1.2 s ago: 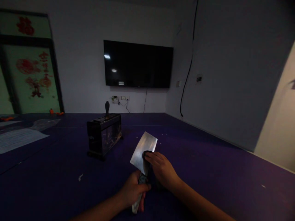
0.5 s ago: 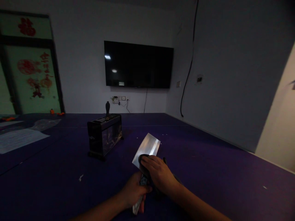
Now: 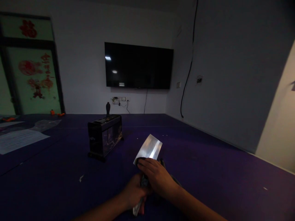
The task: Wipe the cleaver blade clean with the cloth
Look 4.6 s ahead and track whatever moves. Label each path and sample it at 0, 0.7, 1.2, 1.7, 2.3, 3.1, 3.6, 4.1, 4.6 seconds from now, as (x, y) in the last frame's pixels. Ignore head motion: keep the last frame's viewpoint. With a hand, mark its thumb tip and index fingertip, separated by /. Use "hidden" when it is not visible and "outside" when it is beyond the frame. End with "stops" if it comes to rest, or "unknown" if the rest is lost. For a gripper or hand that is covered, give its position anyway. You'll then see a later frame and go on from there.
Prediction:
steel cleaver with grey handle: (146, 160) (143, 163) (144, 162) (144, 163) (144, 164) (144, 164) (145, 166) stops
dark grey and yellow cloth: (151, 177) (155, 171) (151, 177) (152, 176) (159, 170) (154, 175) (160, 169) (163, 168) (157, 170)
left hand: (152, 191)/(152, 183) (150, 190)/(147, 183) (151, 191)/(148, 183) (151, 191)/(148, 182) (149, 194)/(147, 187) (150, 193)/(149, 185) (150, 196)/(147, 187) stops
right hand: (147, 174)/(137, 166) (156, 162)/(147, 156) (148, 173)/(138, 167) (151, 170)/(141, 164) (160, 159)/(150, 152) (153, 166)/(143, 163) (161, 158)/(152, 150) (165, 157)/(157, 147) (158, 161)/(148, 154)

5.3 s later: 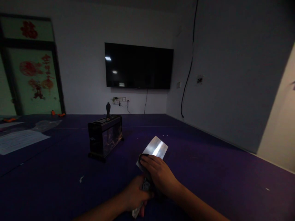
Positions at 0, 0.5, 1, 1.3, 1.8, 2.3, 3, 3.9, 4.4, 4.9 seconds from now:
steel cleaver with grey handle: (149, 163) (149, 166) (149, 166) (150, 163) (149, 163) (149, 168) (151, 169) (140, 161) (137, 159) (139, 161)
dark grey and yellow cloth: (152, 175) (158, 170) (157, 170) (152, 175) (152, 175) (163, 169) (164, 168) (163, 170) stops
left hand: (153, 197)/(153, 186) (154, 199)/(151, 188) (152, 200)/(153, 187) (155, 199)/(155, 186) (153, 198)/(153, 187) (153, 202)/(148, 191) (156, 204)/(150, 193) (144, 179)/(146, 180) (145, 178)/(143, 179) (144, 177)/(140, 176)
right hand: (150, 170)/(140, 162) (156, 161)/(146, 154) (155, 161)/(145, 153) (149, 168)/(139, 162) (151, 168)/(141, 162) (163, 155)/(154, 147) (165, 154)/(155, 146) (163, 159)/(153, 154) stops

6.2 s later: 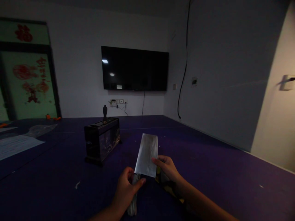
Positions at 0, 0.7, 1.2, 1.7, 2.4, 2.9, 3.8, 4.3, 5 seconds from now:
dark grey and yellow cloth: (166, 182) (167, 184) (166, 183) (163, 174) (157, 181) (159, 178) (159, 177) stops
left hand: (145, 179)/(138, 176) (147, 177)/(149, 193) (145, 175)/(138, 195) (143, 174)/(137, 193) (142, 172)/(137, 191) (143, 174)/(138, 192) (142, 175)/(138, 187) (143, 177)/(139, 188) (143, 178)/(139, 188)
right hand: (153, 159)/(152, 163) (154, 158)/(151, 160) (152, 159)/(150, 162) (161, 160)/(154, 154) (153, 175)/(145, 173) (155, 168)/(148, 166) (157, 164)/(149, 161) (158, 162)/(149, 158) (159, 161)/(149, 157)

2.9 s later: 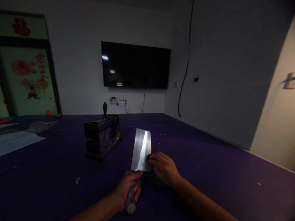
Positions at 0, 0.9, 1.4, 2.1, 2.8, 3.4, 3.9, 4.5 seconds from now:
dark grey and yellow cloth: (158, 175) (158, 174) (160, 173) (160, 173) (159, 175) (162, 173) (165, 172) (161, 174)
left hand: (142, 171)/(137, 188) (141, 172)/(137, 184) (142, 174)/(139, 184) (142, 174)/(139, 184) (141, 173)/(138, 182) (143, 175)/(135, 188) (144, 178)/(135, 190) (143, 175)/(139, 183)
right hand: (154, 165)/(148, 163) (156, 161)/(148, 158) (158, 159)/(149, 155) (158, 158)/(149, 154) (157, 162)/(147, 157) (161, 157)/(151, 153) (163, 154)/(154, 149) (160, 158)/(151, 154)

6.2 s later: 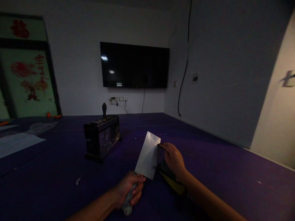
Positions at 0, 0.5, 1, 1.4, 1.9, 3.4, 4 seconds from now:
steel cleaver with grey handle: (146, 163) (148, 164) (145, 163) (144, 162) (146, 163) (139, 159) (143, 161)
dark grey and yellow cloth: (168, 171) (171, 169) (165, 170) (161, 175) (162, 170) (156, 180) (157, 176)
left hand: (145, 179)/(139, 188) (146, 181)/(143, 187) (144, 178)/(136, 190) (144, 176)/(137, 187) (145, 178)/(140, 189) (139, 170)/(135, 182) (142, 176)/(140, 185)
right hand: (166, 151)/(159, 146) (170, 147)/(163, 141) (163, 153)/(155, 148) (159, 160)/(152, 157) (160, 155)/(153, 149) (149, 175)/(143, 175) (153, 165)/(146, 167)

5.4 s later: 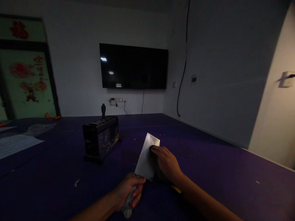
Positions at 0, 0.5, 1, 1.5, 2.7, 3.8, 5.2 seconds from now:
dark grey and yellow cloth: (160, 170) (156, 179) (160, 170) (157, 177) (162, 169) (159, 170) (158, 172)
right hand: (160, 155)/(150, 151) (151, 169)/(144, 172) (159, 156)/(151, 152) (153, 165)/(145, 166) (161, 154)/(152, 149) (157, 159)/(147, 155) (156, 159)/(146, 157)

